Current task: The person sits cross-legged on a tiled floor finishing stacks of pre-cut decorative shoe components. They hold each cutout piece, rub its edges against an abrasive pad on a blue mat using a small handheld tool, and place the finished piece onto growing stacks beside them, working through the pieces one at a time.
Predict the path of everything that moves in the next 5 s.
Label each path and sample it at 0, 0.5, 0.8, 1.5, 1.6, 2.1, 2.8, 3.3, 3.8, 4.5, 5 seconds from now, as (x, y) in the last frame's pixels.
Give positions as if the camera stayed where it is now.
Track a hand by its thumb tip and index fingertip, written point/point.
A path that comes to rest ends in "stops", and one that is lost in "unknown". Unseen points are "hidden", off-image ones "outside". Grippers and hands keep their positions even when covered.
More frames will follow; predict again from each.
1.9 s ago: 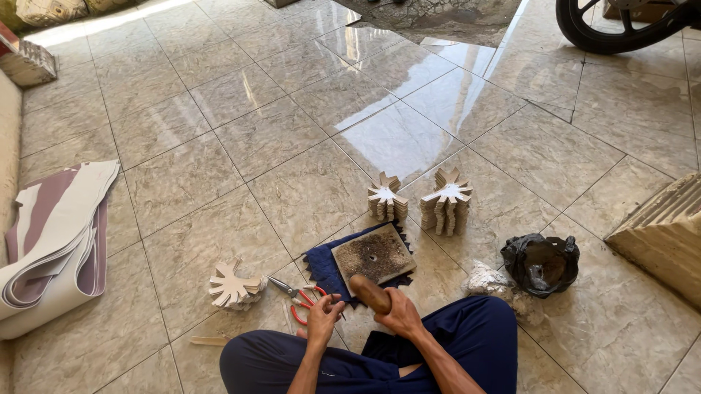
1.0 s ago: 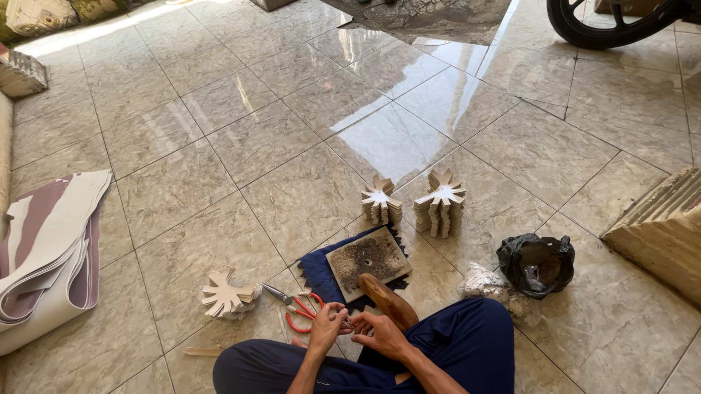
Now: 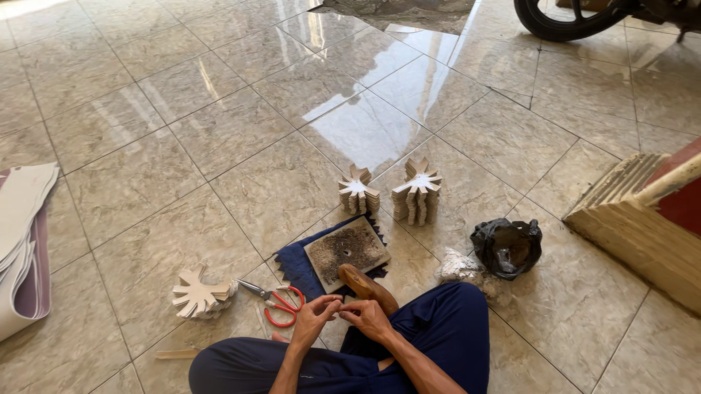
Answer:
left hand: (335, 302)/(340, 300) (317, 294)/(325, 294) (329, 299)/(334, 299) (331, 300)/(336, 301) (331, 301)/(336, 301) (332, 301)/(336, 302) (333, 304)/(335, 306) (331, 304)/(333, 301) (332, 305)/(333, 300) (333, 307)/(337, 302) (332, 307)/(337, 303)
right hand: (341, 313)/(341, 308) (339, 317)/(337, 312) (337, 315)/(340, 317) (347, 313)/(348, 315) (347, 314)/(349, 315) (348, 315)/(351, 317) (339, 316)/(338, 320) (337, 317)/(334, 327) (337, 320)/(335, 323) (339, 326)/(337, 331) (337, 325)/(336, 330)

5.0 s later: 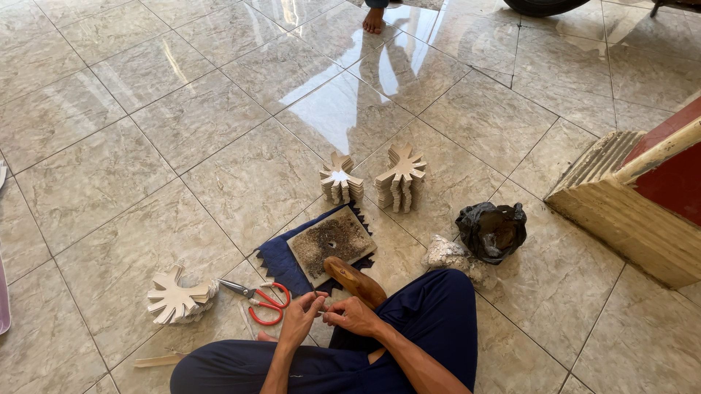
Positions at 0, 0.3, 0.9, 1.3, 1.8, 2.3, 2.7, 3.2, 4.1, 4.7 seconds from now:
thin metal punch: (323, 310) (323, 309) (335, 301) (332, 305) (332, 308) (331, 310) (322, 307) stops
left hand: (321, 298)/(326, 294) (319, 297)/(326, 292) (330, 306)/(330, 303) (329, 307)/(332, 306) (331, 309)/(334, 308) (331, 311)/(332, 311) (321, 302)/(321, 301) (315, 296)/(318, 292) stops
right hand: (326, 316)/(326, 321) (326, 316)/(326, 320) (335, 290)/(331, 292) (332, 292)/(328, 294) (331, 295)/(327, 297) (331, 296)/(324, 298) (325, 314)/(319, 306) (325, 316)/(324, 318) stops

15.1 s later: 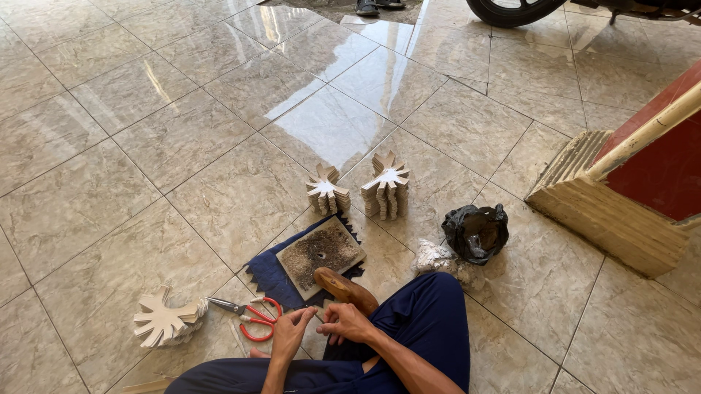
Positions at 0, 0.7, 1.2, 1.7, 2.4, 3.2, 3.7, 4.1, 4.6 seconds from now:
wooden mallet: (346, 290) (346, 290) (346, 290) (346, 290) (346, 290) (387, 247) (370, 250) (374, 248) (377, 245)
thin metal punch: (318, 316) (312, 304) (247, 307) (173, 310) (152, 310) (313, 265) (283, 279) (276, 295) (294, 267)
cream fan-shaped cutout: (164, 316) (164, 316) (164, 316) (164, 316) (167, 302) (333, 250) (306, 260) (312, 275) (315, 274)
left hand: (311, 309)/(312, 309) (312, 295)/(313, 294) (307, 289)/(308, 289) (184, 317)/(169, 321) (164, 314)/(153, 322) (324, 261)/(315, 265) (296, 276)/(287, 290) (291, 288)/(284, 290) (300, 267)/(300, 263)
right hand: (320, 329)/(326, 326) (326, 316)/(325, 314) (344, 292)/(345, 283) (346, 305)/(346, 297) (343, 295)/(345, 291) (383, 259)/(383, 263) (367, 267)/(366, 270) (369, 261)/(369, 264) (375, 261)/(376, 260)

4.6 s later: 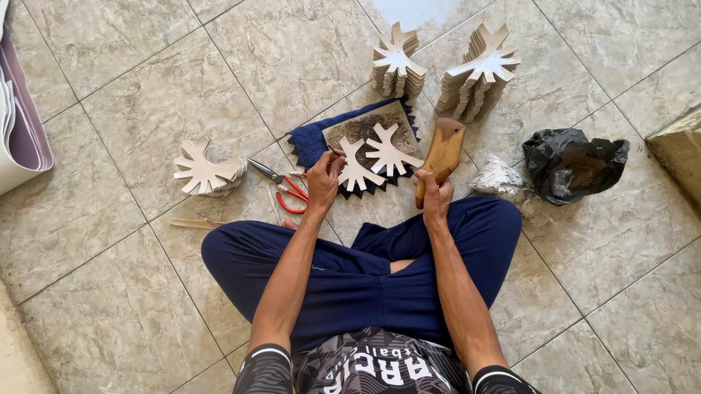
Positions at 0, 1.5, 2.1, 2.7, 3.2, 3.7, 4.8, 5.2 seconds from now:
wooden mallet: (440, 159) (394, 155) (396, 158) (405, 126) (435, 145) (446, 139) (425, 139) (441, 141)
thin metal punch: (334, 154) (337, 152) (340, 145) (349, 146) (336, 132) (374, 131) (379, 128) (364, 136)
left hand: (341, 156)/(342, 152) (345, 152)/(346, 149) (344, 145)/(346, 143) (353, 149)/(353, 143) (343, 136)/(346, 135) (378, 131)/(379, 131) (381, 130)/(383, 127) (369, 138)/(371, 139)
right hand: (423, 170)/(423, 169) (392, 189)/(414, 157) (392, 194)/(413, 164) (377, 172)/(388, 152) (423, 167)/(419, 167) (425, 166)/(417, 169) (407, 176)/(430, 150) (418, 170)/(428, 164)

